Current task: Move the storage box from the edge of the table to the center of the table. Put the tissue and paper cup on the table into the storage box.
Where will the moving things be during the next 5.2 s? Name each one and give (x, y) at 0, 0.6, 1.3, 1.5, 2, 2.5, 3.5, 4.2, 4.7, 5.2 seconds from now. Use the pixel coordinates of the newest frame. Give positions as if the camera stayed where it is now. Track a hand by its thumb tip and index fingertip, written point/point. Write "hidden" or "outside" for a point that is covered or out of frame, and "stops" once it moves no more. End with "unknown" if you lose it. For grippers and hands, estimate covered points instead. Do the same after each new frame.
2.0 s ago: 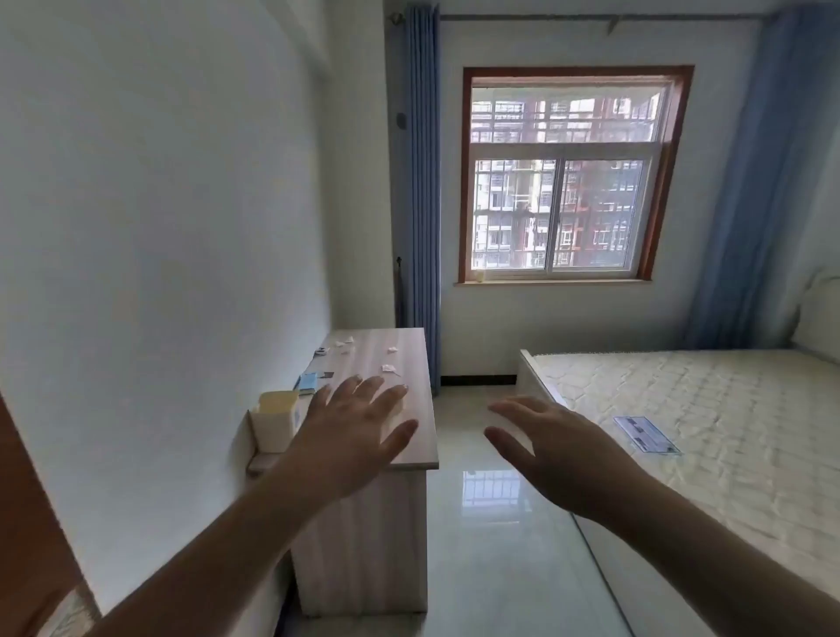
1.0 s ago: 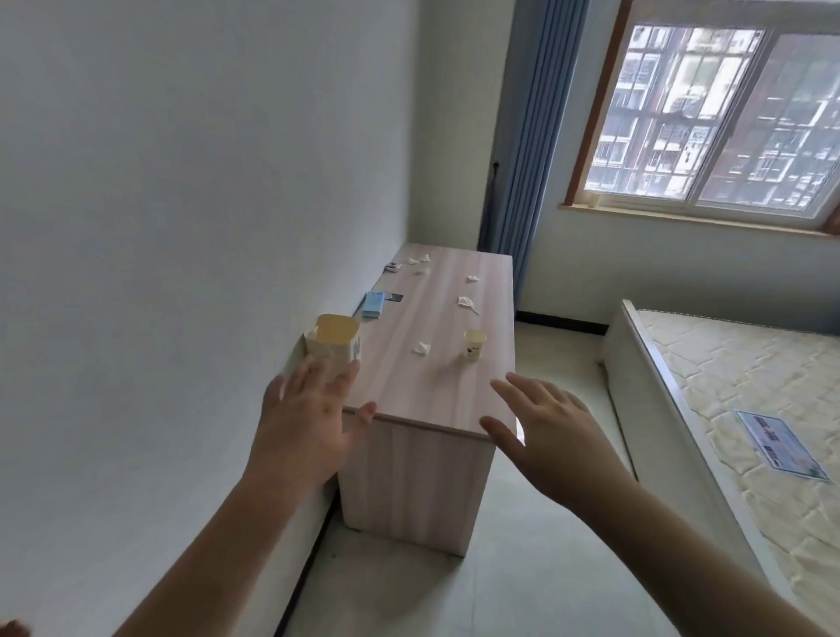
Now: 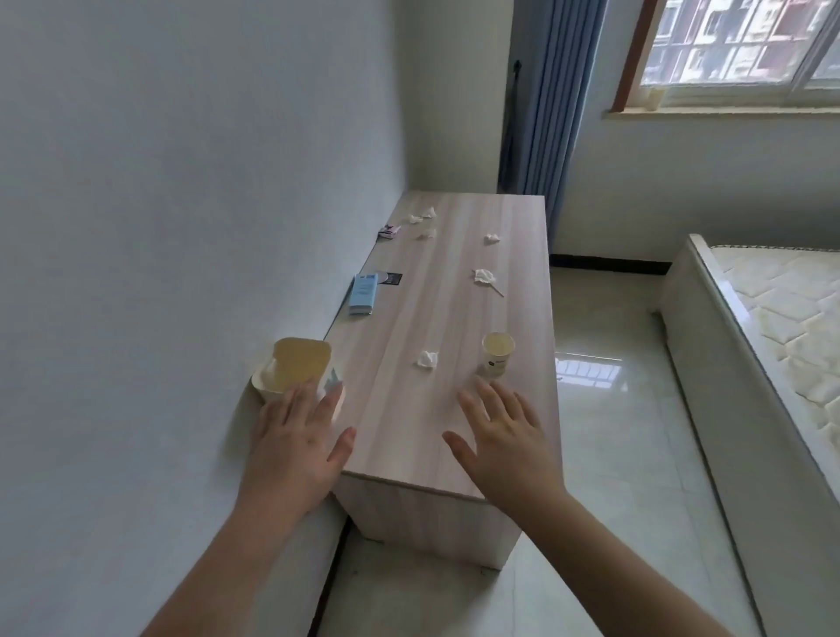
cream square storage box: (297, 372) (297, 372) (297, 372) (303, 378) (347, 380) (372, 389) (365, 377) (361, 364) (407, 379) (431, 375)
crumpled white tissue: (427, 360) (427, 360) (427, 360) (427, 360) (427, 360) (427, 360) (427, 360) (435, 392) (454, 333) hidden
left hand: (347, 430)/(332, 397) (279, 400)/(264, 378) (270, 397)/(253, 395) (269, 390)/(259, 391) (298, 382)/(308, 391) (314, 365)/(333, 388) (330, 359)/(337, 377) (327, 351)/(328, 371) (378, 364)/(373, 382) (406, 362)/(401, 376)
right hand: (443, 430)/(459, 388) (330, 377)/(341, 344) (312, 365)/(338, 338) (316, 370)/(335, 338) (370, 375)/(375, 340) (385, 361)/(395, 354) (428, 353)/(425, 347) (438, 386)/(432, 390) (456, 329)/(447, 325) (436, 365)/(426, 356)

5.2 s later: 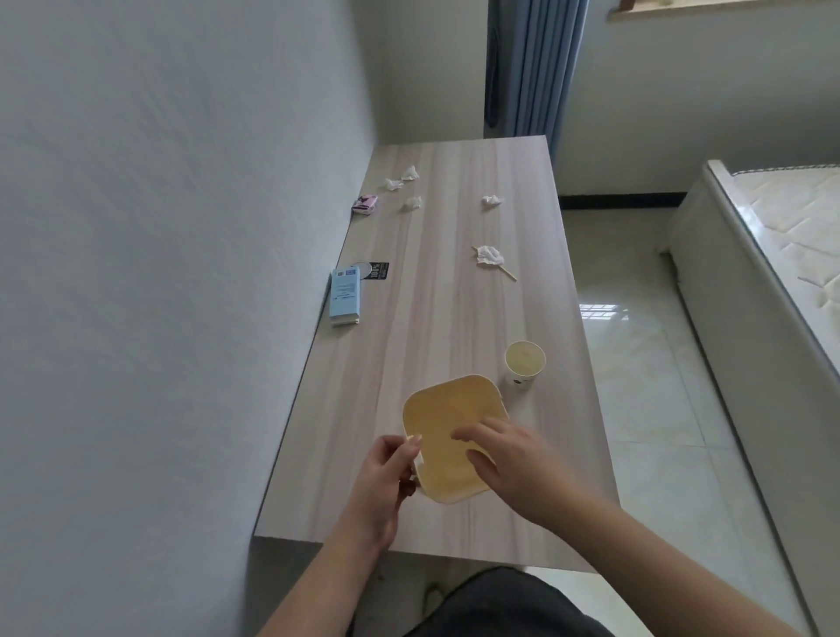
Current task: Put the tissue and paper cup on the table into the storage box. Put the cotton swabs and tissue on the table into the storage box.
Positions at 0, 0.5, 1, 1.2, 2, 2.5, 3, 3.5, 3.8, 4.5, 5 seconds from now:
cream square storage box: (453, 433) (441, 438) (464, 422) (482, 413) (519, 428) (531, 428) (563, 464) (594, 485) (655, 481) outside outside
paper cup: (524, 363) (524, 363) (524, 363) (524, 363) (534, 377) (605, 352) (536, 453) (560, 500) (604, 490) outside outside
left hand: (421, 438)/(416, 451) (405, 436)/(397, 445) (424, 420)/(418, 431) (443, 413)/(438, 426) (481, 433)/(475, 448) (493, 432)/(486, 448) (524, 462)/(514, 478) (557, 474)/(535, 484) (616, 465)/(587, 471) outside/(821, 436) outside/(802, 399)
right hand: (465, 445)/(448, 429) (520, 407)/(507, 394) (546, 392)/(544, 367) (558, 375)/(552, 346) (546, 389)/(544, 389) (621, 383)/(624, 377) (547, 470)/(539, 468) (569, 512)/(562, 488) (632, 498)/(608, 484) outside outside

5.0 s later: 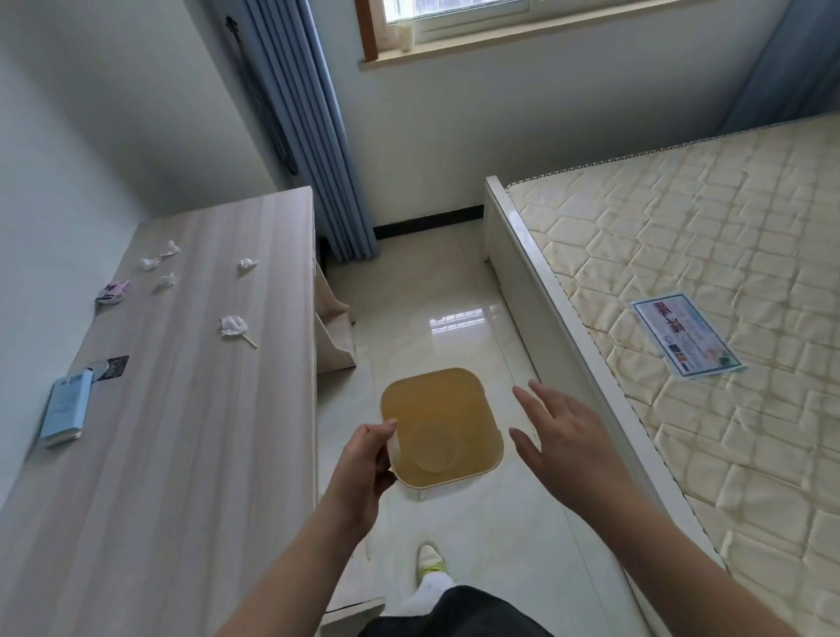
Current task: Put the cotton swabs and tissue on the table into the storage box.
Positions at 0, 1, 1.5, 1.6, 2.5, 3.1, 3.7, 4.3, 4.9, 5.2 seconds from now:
cream square storage box: (442, 428) (328, 290) (298, 264) (278, 276) (173, 348) (163, 346) (159, 325) (169, 337) (156, 348) (136, 351)
paper cup: (432, 445) (325, 304) (300, 276) (283, 287) (179, 359) (173, 355) (167, 337) (173, 350) (153, 365) (144, 361)
crumpled white tissue: (234, 326) (234, 326) (234, 326) (234, 326) (234, 326) (238, 329) (188, 292) (198, 338) (175, 339) (159, 332)
left hand: (398, 426)/(401, 441) (294, 287)/(302, 308) (265, 275)/(269, 290) (248, 292)/(255, 303) (140, 372)/(149, 383) (139, 373)/(148, 375) (131, 341)/(148, 362) (141, 360)/(149, 371) (139, 374)/(141, 382) (122, 377)/(130, 388)
right hand: (514, 427)/(519, 394) (378, 276)/(379, 255) (346, 242)/(336, 226) (332, 246)/(320, 230) (228, 310)/(212, 304) (241, 324)/(233, 329) (192, 291)/(185, 294) (218, 328)/(202, 330) (223, 321)/(222, 325) (259, 330)/(258, 331)

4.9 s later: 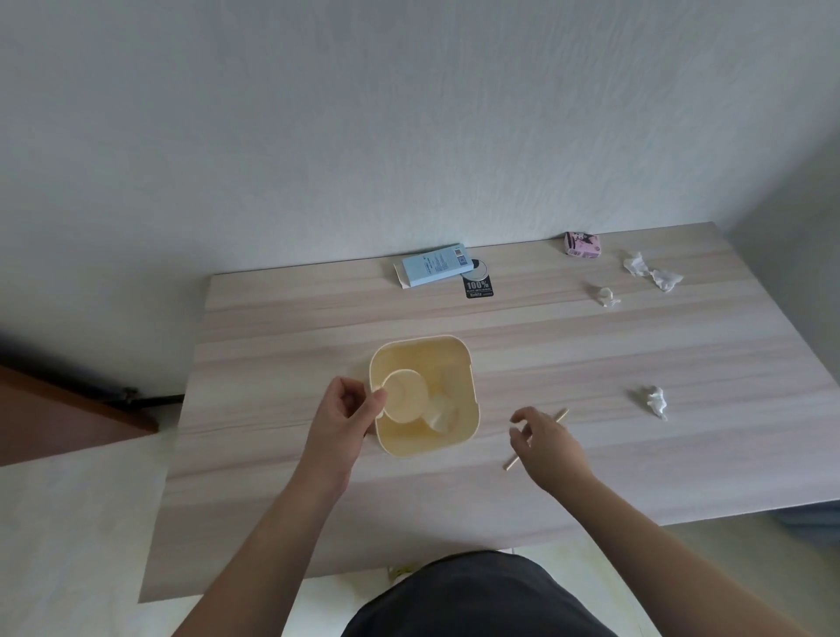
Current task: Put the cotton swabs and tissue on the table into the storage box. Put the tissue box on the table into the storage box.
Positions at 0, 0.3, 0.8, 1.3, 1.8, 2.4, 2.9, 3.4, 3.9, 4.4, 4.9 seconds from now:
cream square storage box: (424, 395) (410, 382) (401, 383) (411, 383) (420, 382) (412, 393) (376, 383) (360, 351) (379, 317) (386, 281) (367, 284)
paper cup: (404, 397) (402, 391) (394, 404) (394, 402) (400, 402) (394, 412) (360, 408) (350, 380) (372, 343) (378, 303) (360, 306)
crumpled white tissue: (441, 414) (443, 396) (436, 399) (437, 400) (434, 398) (439, 378) (406, 373) (395, 345) (415, 313) hidden hidden
long wooden cotton swab: (535, 441) (537, 435) (530, 412) (469, 306) (399, 325) (322, 388) (296, 404) (355, 314) (391, 261) (414, 226) (393, 237)
left hand: (383, 391)/(370, 399) (363, 388)/(358, 394) (355, 387)/(351, 395) (372, 380)/(366, 388) (382, 379)/(370, 384) (375, 387)/(365, 394) (335, 381)/(327, 390) (319, 349)/(311, 358) (337, 313)/(330, 327) (346, 278)/(340, 291) (323, 285)/(319, 296)
right hand: (514, 427)/(513, 422) (524, 461)/(527, 453) (553, 461)/(550, 444) (514, 395)/(503, 383) (494, 407)/(487, 408) (474, 464)/(455, 440) (456, 372)/(458, 381) (473, 356)/(473, 355) (480, 307)/(480, 296) (444, 269)/(436, 251) (437, 285)/(429, 256)

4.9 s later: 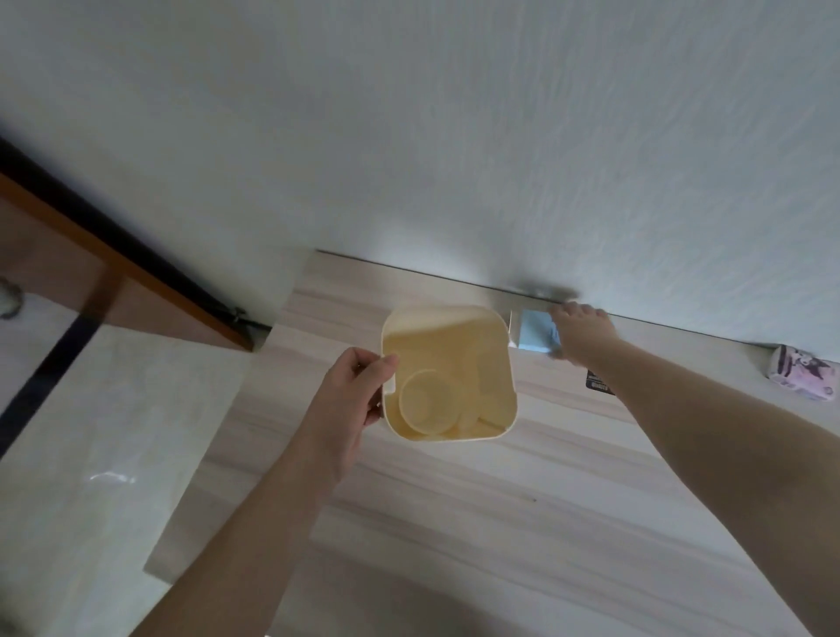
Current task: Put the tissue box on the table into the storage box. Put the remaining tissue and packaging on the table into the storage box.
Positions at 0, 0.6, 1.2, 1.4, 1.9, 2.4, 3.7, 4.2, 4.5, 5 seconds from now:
cream square storage box: (449, 374) (493, 440) (513, 519) (492, 527) (483, 558) (563, 622) outside outside outside outside
paper cup: (429, 402) (470, 462) (498, 543) (478, 552) (463, 589) outside outside outside outside outside
long wooden cotton swab: (488, 423) (531, 481) hidden hidden hidden hidden hidden hidden hidden hidden
light blue carton: (543, 332) (644, 378) (555, 480) (516, 486) (512, 547) (593, 614) outside outside outside outside
left hand: (393, 357)/(382, 371) (446, 432)/(443, 436) (480, 499)/(476, 496) (459, 506)/(453, 511) (427, 501)/(417, 532) (507, 558)/(500, 569) outside (738, 633)/outside (725, 612)/(746, 631) (798, 622)/outside
right hand: (551, 352)/(554, 309) (616, 392)/(675, 321) (502, 486)/(601, 468) (477, 504)/(578, 461) (591, 586)/(607, 552) outside outside outside outside outside

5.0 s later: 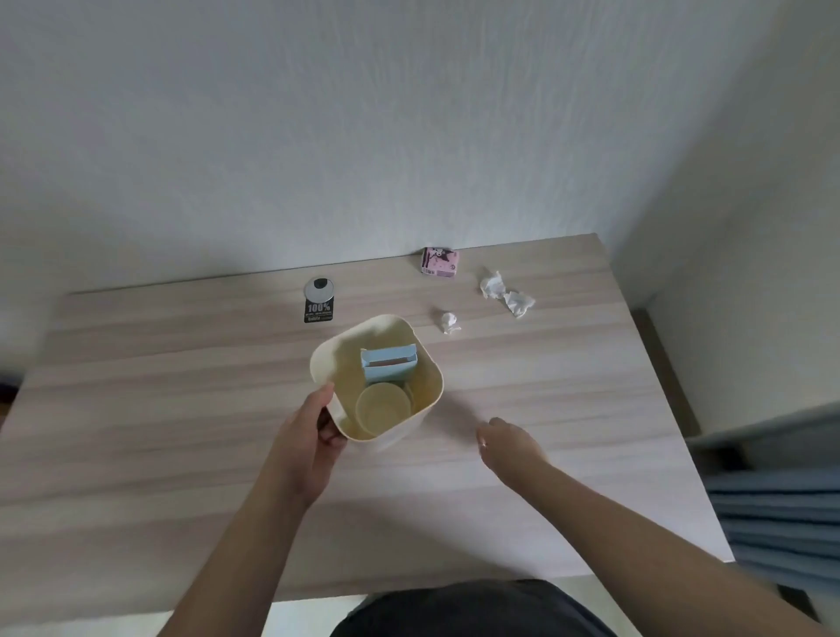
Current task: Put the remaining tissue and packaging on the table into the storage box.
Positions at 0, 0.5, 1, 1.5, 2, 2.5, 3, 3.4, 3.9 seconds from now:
cream square storage box: (377, 381) (433, 382) (449, 407) (413, 375) (382, 336) (395, 323) (412, 320) (421, 323) (435, 353)
paper cup: (383, 408) (436, 412) (458, 433) (408, 403) (376, 359) (390, 345) (409, 341) (416, 347) (434, 375)
light blue carton: (388, 363) (441, 370) (443, 401) (422, 364) (392, 326) (406, 312) (423, 308) (432, 311) (423, 344)
crumpled white tissue: (483, 441) (495, 363) hidden hidden hidden hidden hidden hidden hidden
crumpled white tissue: (449, 322) (449, 322) (449, 322) (449, 322) (449, 322) (478, 307) (514, 309) (505, 298) (411, 330)
crumpled white tissue: (518, 303) (518, 303) (518, 303) (518, 303) (518, 303) (518, 303) (514, 307) (505, 296) (410, 306)
left hand: (332, 390)/(333, 404) (394, 393)/(386, 412) (416, 411)/(405, 432) (368, 386)/(361, 402) (340, 339)/(338, 356) (354, 326)/(354, 341) (369, 324)/(368, 340) (382, 324)/(376, 346) (404, 349)/(400, 363)
right hand: (491, 440)/(483, 435) (482, 360)/(485, 357) (452, 380)/(441, 370) (466, 326)/(461, 317) (454, 331)/(445, 305) (481, 310)/(474, 299) (511, 313)/(512, 311) (499, 296)/(502, 293) (426, 323)/(418, 320)

